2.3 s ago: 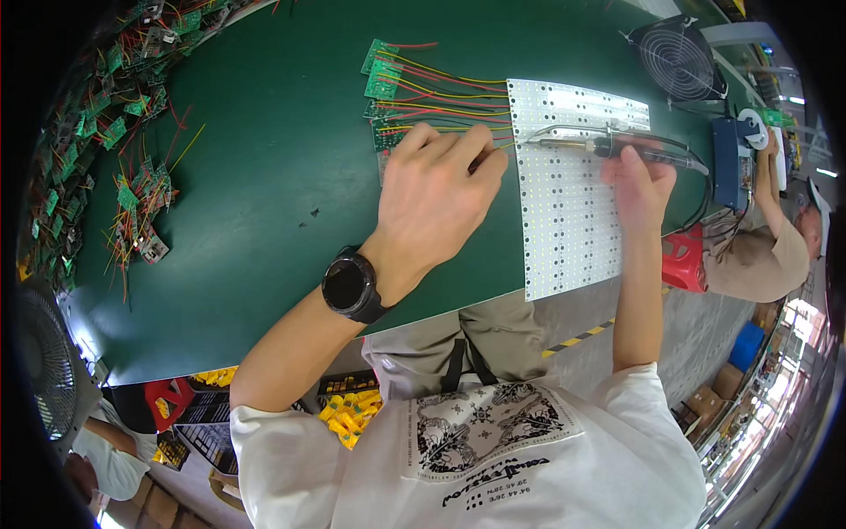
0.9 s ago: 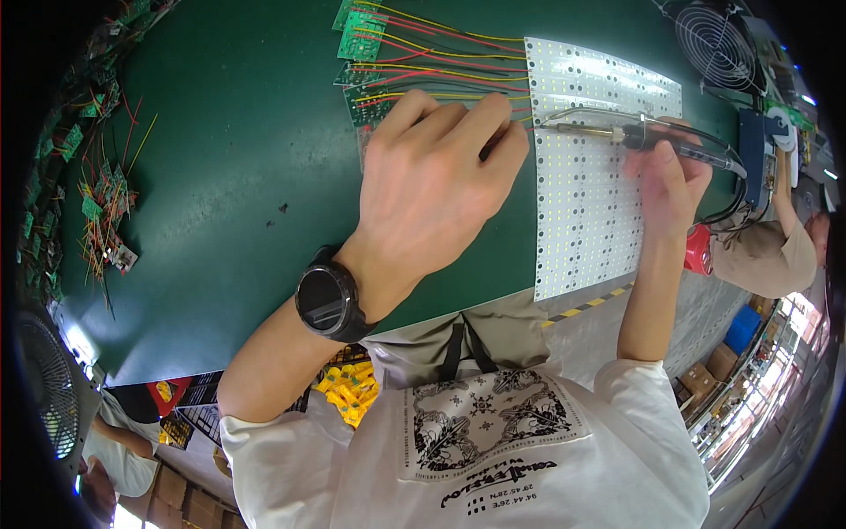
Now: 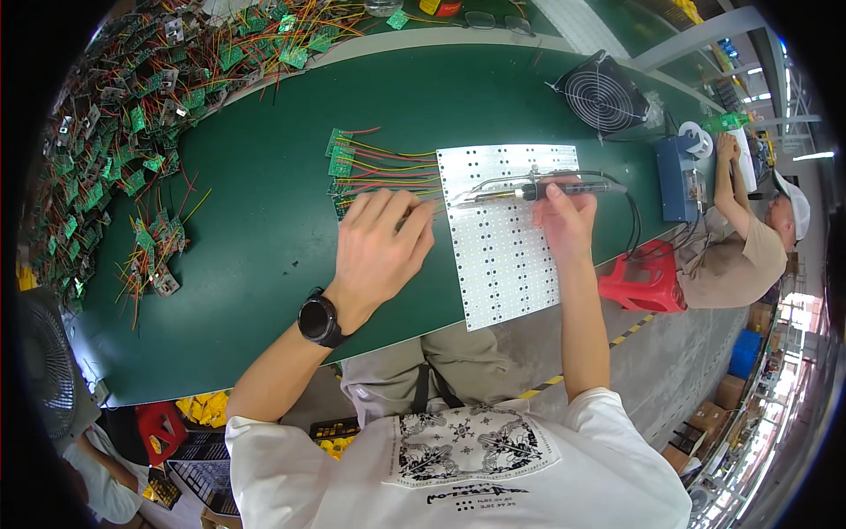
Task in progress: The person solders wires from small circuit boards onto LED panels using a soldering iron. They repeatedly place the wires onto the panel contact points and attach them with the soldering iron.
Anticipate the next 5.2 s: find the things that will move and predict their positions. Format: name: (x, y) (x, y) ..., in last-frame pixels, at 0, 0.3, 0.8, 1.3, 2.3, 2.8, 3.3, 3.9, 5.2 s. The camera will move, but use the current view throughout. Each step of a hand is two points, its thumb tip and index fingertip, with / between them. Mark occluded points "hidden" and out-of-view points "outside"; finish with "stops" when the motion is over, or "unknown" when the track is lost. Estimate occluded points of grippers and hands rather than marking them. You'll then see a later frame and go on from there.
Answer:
soldering iron: (539, 190) (538, 188) (551, 183) (550, 182) (555, 174) (552, 170) (546, 177) (541, 191) (532, 202)
small green wired circuit board: hidden hidden hidden hidden (182, 311) (228, 346) (390, 319) hidden hidden
left hand: (423, 220)/(431, 207) (398, 212)/(403, 197) (379, 229)/(374, 223) (378, 229)/(373, 223) (170, 311)/(172, 305) (215, 339)/(220, 329) (395, 295)/(394, 286) (429, 240)/(433, 232) (410, 240)/(416, 227)
right hand: (550, 186)/(543, 178) (551, 185)/(546, 177) (568, 177)/(560, 169) (569, 178)/(561, 168) (572, 174)/(567, 162) (571, 172)/(567, 162) (567, 175)/(559, 162) (556, 191)/(550, 177) (544, 201)/(539, 184)

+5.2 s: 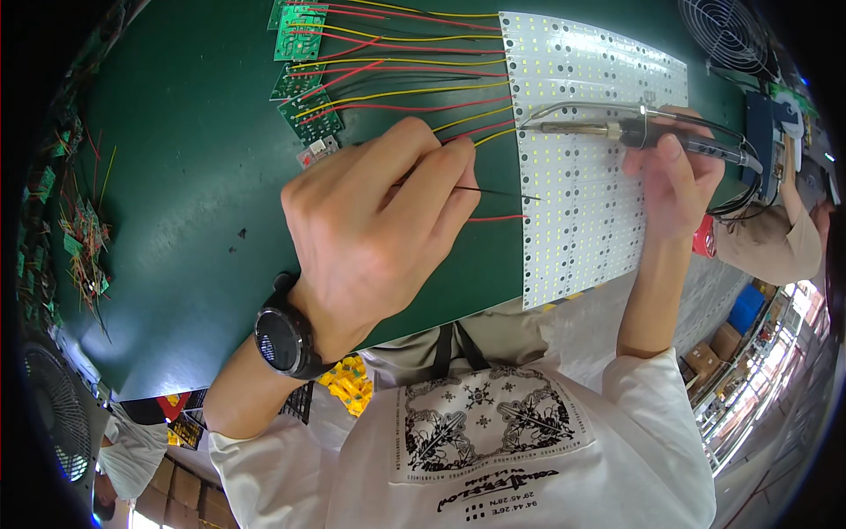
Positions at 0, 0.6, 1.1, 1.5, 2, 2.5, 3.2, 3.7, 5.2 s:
soldering iron: (642, 134) (650, 131) (652, 118) (651, 119) (643, 137) (640, 139) (648, 136) (636, 105) (638, 86)
left hand: (442, 172)/(456, 152) (439, 169)/(456, 150) (475, 249)/(469, 216) (489, 221)/(477, 214) (465, 155)/(471, 146) (457, 153)/(464, 147) (462, 154)/(466, 148) (470, 161)/(464, 146) unknown
right hand: (665, 141)/(656, 109) (677, 141)/(664, 110) (678, 127)/(665, 99) (677, 123)/(661, 99) (667, 141)/(656, 111) (666, 142)/(655, 114) (674, 146)/(661, 114) (659, 110)/(650, 91) (656, 87)/(644, 73)

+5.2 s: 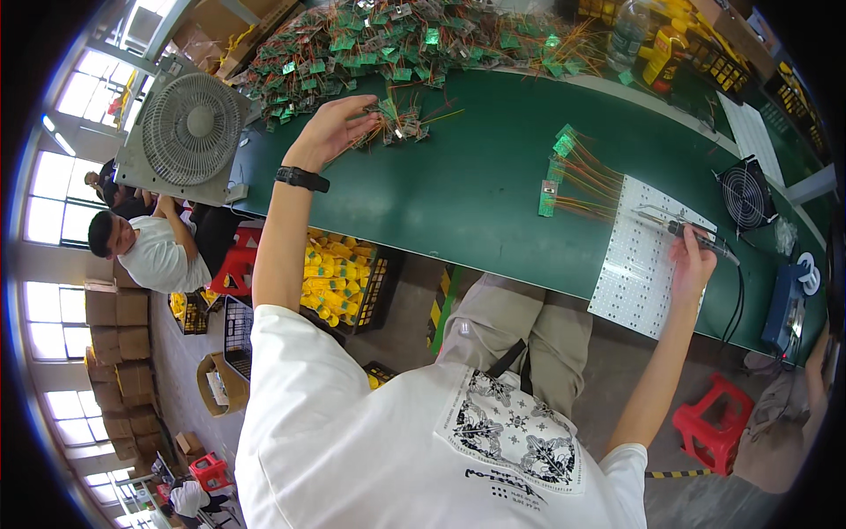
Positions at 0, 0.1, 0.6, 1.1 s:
small green wired circuit board: hidden hidden (356, 115) (448, 188)
left hand: (368, 93)/(373, 97) (369, 93)/(375, 94) (359, 107)/(360, 97) (448, 169)/(452, 168)

